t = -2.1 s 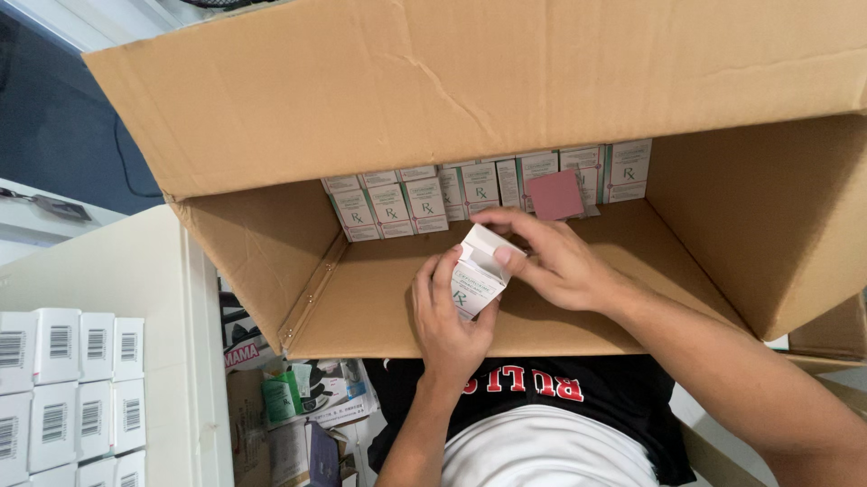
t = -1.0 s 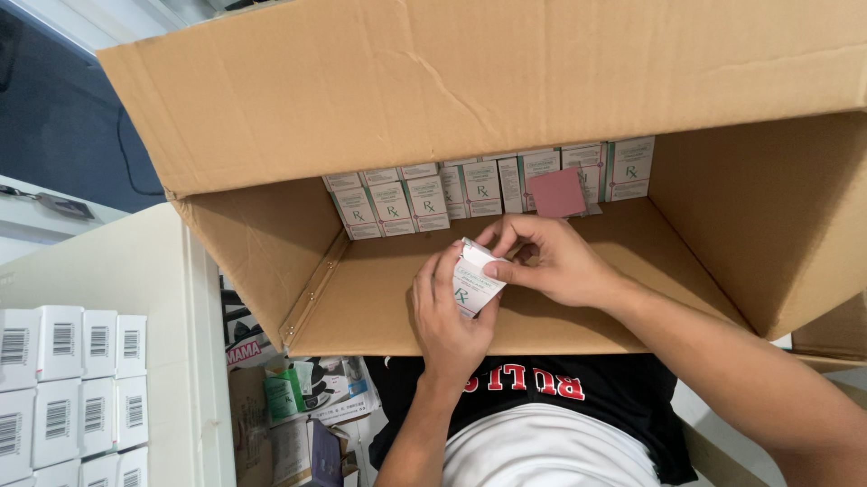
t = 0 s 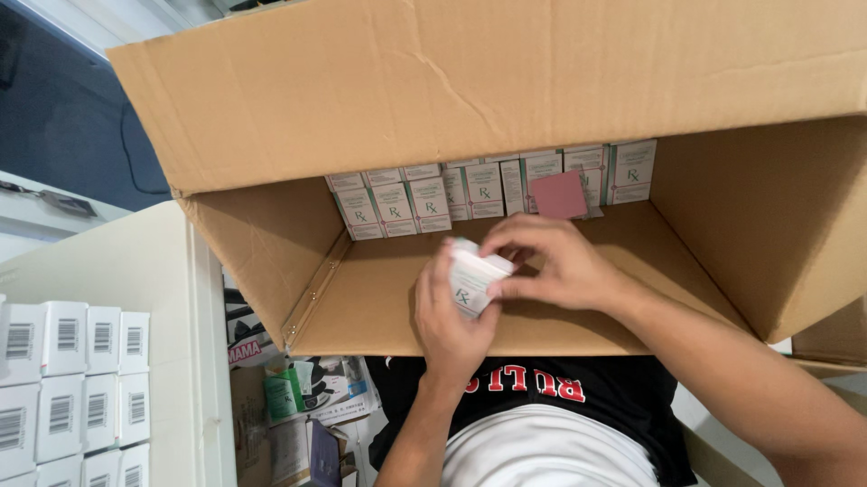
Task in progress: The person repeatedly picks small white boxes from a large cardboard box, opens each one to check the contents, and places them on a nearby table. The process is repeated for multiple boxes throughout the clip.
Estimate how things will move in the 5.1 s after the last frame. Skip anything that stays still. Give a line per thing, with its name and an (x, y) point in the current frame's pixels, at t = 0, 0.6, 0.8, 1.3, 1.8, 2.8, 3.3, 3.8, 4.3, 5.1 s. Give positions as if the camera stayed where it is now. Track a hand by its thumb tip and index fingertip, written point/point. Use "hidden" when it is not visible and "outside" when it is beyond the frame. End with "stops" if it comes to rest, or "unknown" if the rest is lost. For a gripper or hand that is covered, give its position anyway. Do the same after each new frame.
small white Rx medicine box: (475, 277) (480, 281) (481, 281) (499, 258) outside hidden hidden hidden hidden hidden
left hand: (497, 290)/(445, 241) (497, 288)/(450, 248) (497, 284)/(451, 242) (528, 326)/(486, 260) (11, 377)/outside (487, 248)/(486, 207) (490, 284)/(490, 231) (505, 275)/(491, 233) (518, 263)/(460, 209) (527, 275)/(485, 217)
right hand: (494, 291)/(486, 259) (501, 262)/(484, 230) (501, 260)/(489, 232) (526, 229)/(515, 206) (502, 210)/(479, 202) (494, 294)/(485, 279) (545, 162)/(538, 135) (576, 139)/(572, 115) (532, 208)/(524, 176) (517, 233)/(504, 222)

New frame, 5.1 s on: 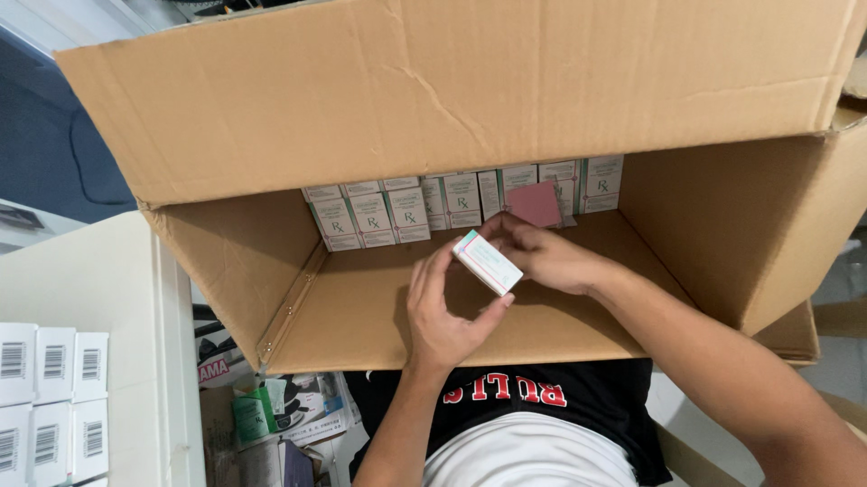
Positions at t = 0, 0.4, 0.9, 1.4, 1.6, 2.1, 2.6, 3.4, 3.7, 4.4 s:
small white Rx medicine box: (486, 262) (474, 269) (468, 264) (473, 261) (473, 264) (470, 262) (470, 266) (470, 269) (469, 267) (463, 271)
left hand: (503, 295)/(458, 238) (486, 293)/(459, 235) (479, 293)/(450, 238) (483, 281)/(449, 233) stops
right hand: (491, 251)/(477, 240) (489, 269)/(489, 244) (492, 257)/(485, 234) (480, 284)/(474, 266) (485, 277)/(489, 263) (486, 241)/(494, 246) (485, 243)/(490, 246) (482, 256)/(485, 246) (483, 254)/(477, 223) (483, 249)/(484, 243)

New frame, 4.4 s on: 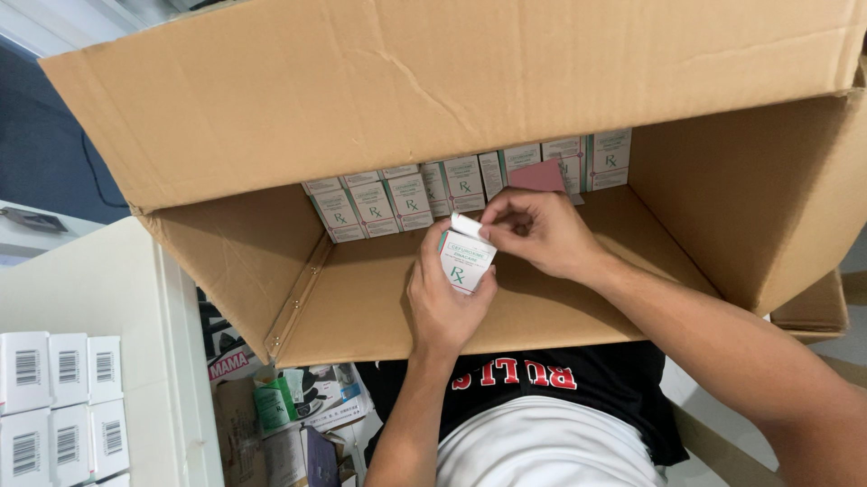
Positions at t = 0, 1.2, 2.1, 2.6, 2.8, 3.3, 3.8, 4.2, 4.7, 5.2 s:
small white Rx medicine box: (466, 256) (493, 255) outside hidden hidden hidden hidden hidden hidden hidden
small white Rx medicine box: (410, 202) (410, 202) (410, 202) (410, 202) (410, 202) (409, 206) (459, 210) (494, 224) (483, 257) (472, 297)
left hand: (490, 271)/(443, 219) (523, 323)/(460, 233) outside (473, 221)/(464, 204) (468, 185)/(465, 140) (444, 197)/(437, 169) (447, 225)/(450, 196) (492, 230)/(483, 192) (486, 276)/(494, 233) (482, 294)/(492, 267)
right hand: (486, 232)/(487, 226) (507, 206)/(501, 201) (438, 317)/(426, 293) (460, 307)/(447, 277) (488, 285)/(478, 264) (493, 289)/(480, 264) (487, 255)/(479, 184) (503, 234)/(493, 183) (511, 241)/(495, 228) (507, 277)/(481, 258)

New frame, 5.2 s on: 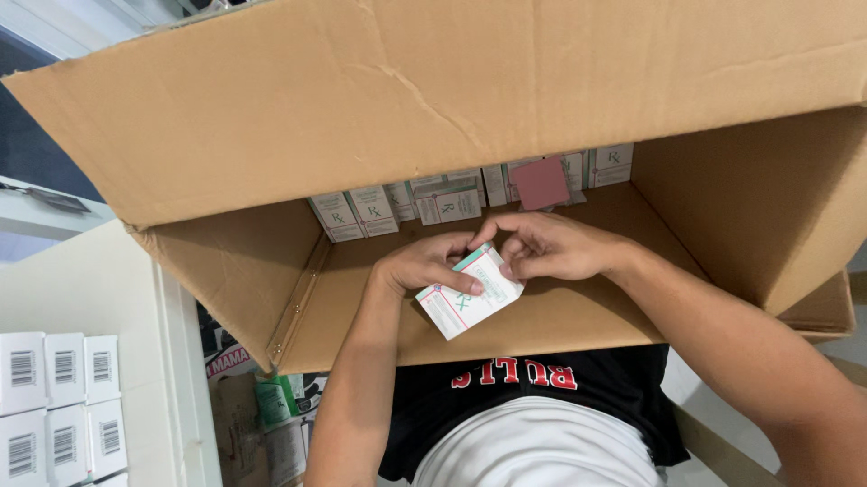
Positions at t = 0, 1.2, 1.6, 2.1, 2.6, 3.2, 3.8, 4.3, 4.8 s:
small white Rx medicine box: (469, 291) (465, 287) (464, 269) stops
left hand: (478, 291)/(489, 263) (464, 297)/(488, 251) (472, 265)/(477, 239) (478, 265)/(478, 237) (480, 274)/(484, 241) (473, 274)/(480, 243) (475, 251)/(481, 242) (476, 242)/(479, 239) (476, 233)/(479, 233)
right hand: (503, 275)/(476, 254) (519, 265)/(477, 246) (512, 248)/(500, 250) (498, 267)/(509, 263) (513, 268)/(523, 261) (504, 285)/(519, 279) (505, 272)/(502, 227) (497, 235)/(495, 230) (492, 236)/(497, 229)

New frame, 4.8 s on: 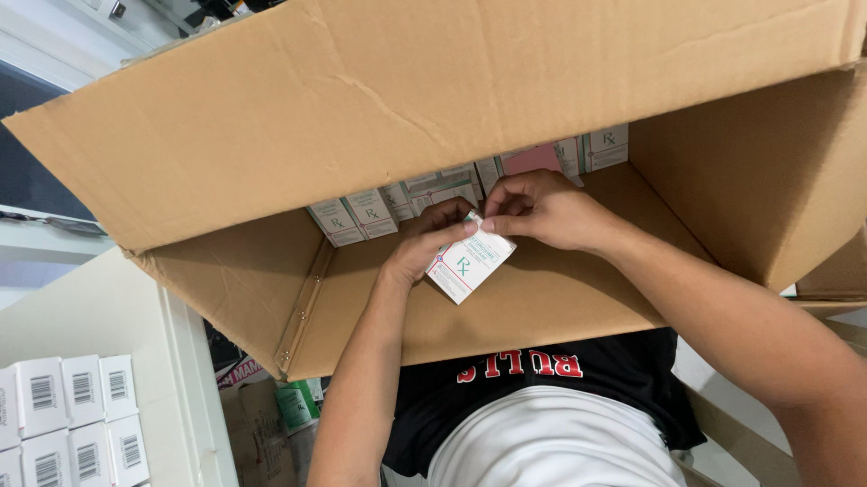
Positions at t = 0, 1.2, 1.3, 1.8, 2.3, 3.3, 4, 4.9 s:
small white Rx medicine box: (469, 260) (449, 260) (402, 274) outside outside hidden hidden hidden
small white Rx medicine box: (443, 196) (443, 196) (443, 196) (443, 196) (443, 196) (474, 202) (504, 205) (484, 221)
left hand: (473, 226)/(477, 226) (476, 314)/(436, 203) (446, 332)/(376, 232) outside outside (456, 218)/(446, 196) (485, 232)/(481, 199) (474, 217)/(469, 196)
right hand: (487, 229)/(492, 222) (499, 205)/(478, 190) (494, 204)/(475, 197) (473, 218)/(467, 215) (471, 216)/(465, 211) (485, 242)/(478, 222) (494, 231)/(500, 172) (509, 208)/(504, 196)

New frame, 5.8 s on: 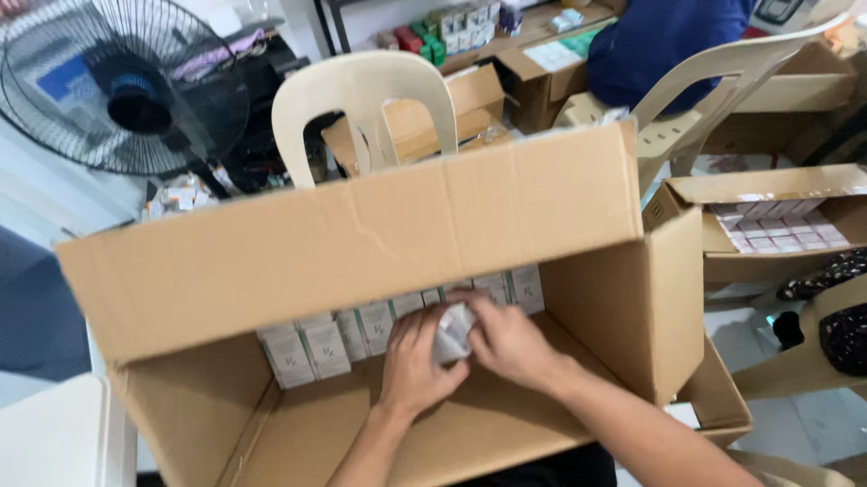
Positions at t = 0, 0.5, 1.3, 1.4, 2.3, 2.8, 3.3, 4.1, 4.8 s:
small white Rx medicine box: (452, 333) (453, 329) (443, 327) (437, 327) (434, 320) (437, 320) (447, 330) (443, 318) (438, 327)
left hand: (462, 357)/(448, 303) (463, 348)/(439, 298) (454, 344)/(419, 300) (454, 343)/(420, 299) (448, 337)/(414, 296) (448, 336)/(423, 297) (459, 349)/(432, 300) (443, 346)/(407, 293) (445, 350)/(417, 296)
right hand: (478, 325)/(459, 290) (467, 333)/(463, 299) (474, 311)/(458, 297) (469, 321)/(450, 306) (462, 322)/(456, 312) (461, 331)/(455, 316) (460, 332)/(462, 331) (465, 314)/(458, 293) (457, 321)/(457, 311)

